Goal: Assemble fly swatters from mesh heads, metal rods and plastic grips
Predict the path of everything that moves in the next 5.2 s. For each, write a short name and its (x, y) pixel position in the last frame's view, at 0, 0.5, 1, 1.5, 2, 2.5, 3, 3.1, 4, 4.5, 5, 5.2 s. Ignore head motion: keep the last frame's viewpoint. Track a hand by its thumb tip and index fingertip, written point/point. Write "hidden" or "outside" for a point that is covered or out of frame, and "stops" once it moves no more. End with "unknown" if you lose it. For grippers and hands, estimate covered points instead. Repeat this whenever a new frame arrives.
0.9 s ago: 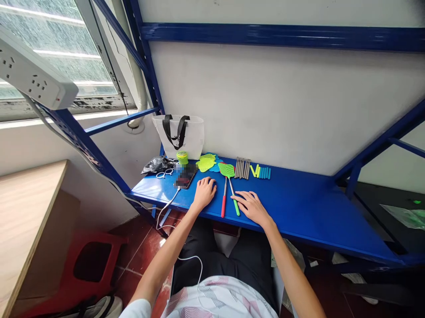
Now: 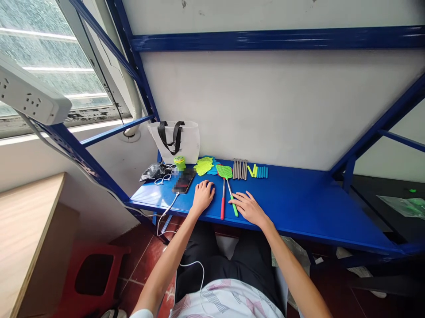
green fly swatter: (230, 188) (233, 187) (234, 187) (235, 185) (233, 187) (228, 190) (226, 191) (225, 191) (221, 180) (219, 180) (240, 176) (269, 174)
red fly swatter: (224, 189) (224, 189) (224, 189) (224, 189) (224, 189) (225, 190) (225, 192) (226, 193) (220, 182) (217, 180) (238, 176) (268, 175)
left hand: (213, 188)/(215, 185) (214, 188)/(215, 185) (214, 188)/(215, 185) (214, 188)/(215, 185) (214, 188)/(215, 185) (224, 189)/(223, 194) (227, 192)/(224, 199) (227, 193)/(224, 200) (230, 185)/(225, 193) (229, 186)/(230, 188) (233, 192)/(236, 188) (227, 190)/(229, 191)
right hand: (237, 205)/(228, 204) (239, 203)/(230, 201) (239, 202)/(231, 202) (239, 202)/(232, 201) (238, 203)/(230, 202) (240, 206)/(225, 202) (239, 209)/(223, 205) (238, 210)/(223, 207) (232, 208)/(222, 197) (230, 200)/(228, 189) (244, 191)/(244, 185) (270, 185)/(271, 181)

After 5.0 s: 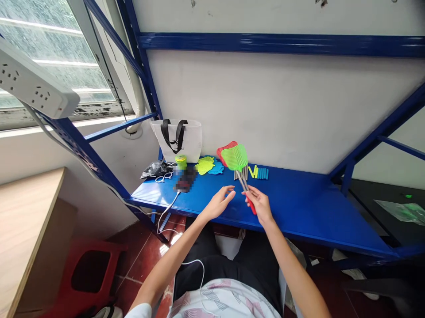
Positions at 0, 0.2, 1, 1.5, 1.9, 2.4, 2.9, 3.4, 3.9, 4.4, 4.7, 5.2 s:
green fly swatter: (242, 177) (270, 175) (295, 189) (288, 186) (287, 186) (292, 186) (294, 190) stops
red fly swatter: (239, 177) (268, 176) (292, 189) (286, 186) (285, 186) (287, 187) stops
yellow mesh head: (206, 164) (206, 164) (206, 164) (206, 164) (206, 164) (206, 164) (206, 164) (206, 164) (206, 162) (215, 170) (216, 174) (235, 202)
yellow mesh head: hidden hidden hidden hidden hidden hidden hidden hidden hidden (218, 172) (221, 175) (240, 204)
blue plastic grip: (267, 174) (270, 175) (279, 177) (273, 178) (273, 178) (273, 178) (273, 178) (268, 175) stops
left hand: (234, 192)/(236, 188) (228, 190)/(229, 191) (215, 188)/(217, 186) (216, 189)/(217, 186) (216, 189)/(217, 186) (214, 187)/(216, 187) (215, 188)/(217, 185) (213, 188)/(212, 182) (218, 172)/(211, 160) (223, 174)/(221, 164) (225, 178)/(220, 168) (245, 216)/(244, 198)
right hand: (245, 192)/(244, 185) (271, 186)/(271, 182) (296, 194)/(298, 189) (292, 197)/(291, 191) (293, 196)/(290, 192) (293, 194)/(291, 191) (270, 189)/(273, 183) (267, 185)/(267, 181) (266, 185)/(264, 181) (265, 185)/(263, 181) (266, 185)/(264, 179) (249, 185)/(245, 178)

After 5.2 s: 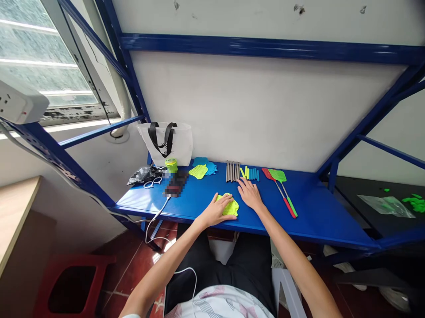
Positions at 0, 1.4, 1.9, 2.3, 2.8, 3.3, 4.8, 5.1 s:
yellow mesh head: (226, 204) (206, 192) (202, 191) (198, 193) stops
yellow mesh head: (230, 207) (216, 197) (214, 194) stops
metal rod: hidden (233, 200) (232, 200) (232, 200) (232, 200) (232, 200) (214, 191) (217, 187)
metal rod: hidden (230, 204) (230, 204) (230, 204) (230, 204) (227, 196) stops
yellow plastic grip: (242, 173) (242, 173) (242, 173) (243, 190) (242, 190) (240, 189) (233, 204) (233, 206)
yellow plastic grip: (246, 172) (246, 172) (245, 172) (245, 189) (246, 188) (246, 188) (240, 189) (240, 189)
left hand: (237, 218)/(236, 199) (226, 202)/(225, 198) (225, 200)/(225, 198) (225, 199)/(224, 197) (219, 195)/(222, 194) (227, 205)/(223, 208) (225, 195)/(228, 199) (226, 195)/(223, 202)
right hand: (241, 186)/(237, 179) (236, 201)/(229, 193) (238, 182)/(238, 179) (242, 198)/(237, 197) (238, 198)/(236, 190) (237, 198)/(236, 189) (232, 203)/(225, 197) (230, 204)/(224, 198)

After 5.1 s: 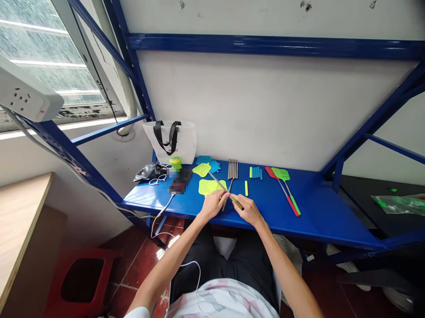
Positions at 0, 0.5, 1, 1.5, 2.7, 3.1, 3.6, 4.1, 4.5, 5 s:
metal rod: (220, 185) (238, 186) (236, 184) (236, 184) (236, 184) (236, 184) (232, 191) stops
metal rod: (228, 194) (225, 191) (218, 187) (208, 183) (214, 188) (244, 180) (236, 190) stops
yellow plastic grip: (236, 203) (241, 201) (235, 200) (235, 200) (235, 200) (235, 200) (234, 213) (232, 209) stops
yellow plastic grip: (246, 188) (246, 188) (245, 187) (238, 188) (234, 201) (243, 194) (238, 208) stops
left hand: (229, 193)/(227, 199) (223, 199)/(217, 206) (223, 187)/(221, 188) (215, 181)/(214, 185) (228, 192)/(228, 195) (237, 208)/(239, 198) (239, 224)/(236, 212) (220, 192)/(221, 192) (222, 195)/(224, 191) (222, 195)/(224, 189)
right hand: (234, 201)/(227, 195) (238, 197)/(234, 197) (243, 193)/(242, 193) (246, 191)/(242, 188) (233, 203)/(230, 195) (242, 197)/(237, 195) (237, 206)/(233, 209) (248, 194)/(242, 194) stops

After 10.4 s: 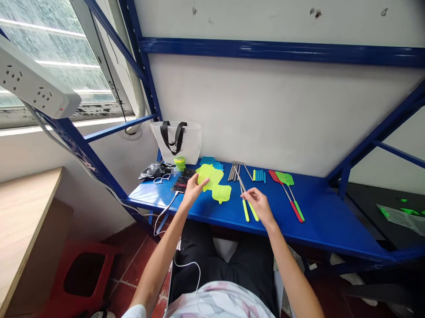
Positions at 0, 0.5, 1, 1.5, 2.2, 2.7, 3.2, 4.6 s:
yellow mesh head: (210, 178) (212, 178) (220, 184) (219, 184) (220, 184) (224, 187) (212, 180) (228, 176)
metal rod: (242, 184) (246, 194) (248, 200) (249, 201) (249, 203) (251, 207) (239, 196) (232, 192)
yellow plastic grip: (253, 210) (264, 216) (278, 222) (283, 222) (284, 224) (280, 224) (253, 204) (235, 211)
left hand: (210, 178)/(207, 177) (214, 179)/(212, 174) (221, 182)/(215, 171) (220, 182)/(212, 169) (221, 185)/(212, 170) (226, 188)/(218, 172) (213, 178)/(206, 166) (223, 205)/(212, 194)
right hand: (244, 193)/(245, 196) (246, 195)/(241, 193) (243, 198)/(238, 197) (244, 198)/(240, 196) (243, 200)/(238, 197) (242, 200)/(237, 202) (241, 201)/(239, 194) (241, 199)/(241, 200)

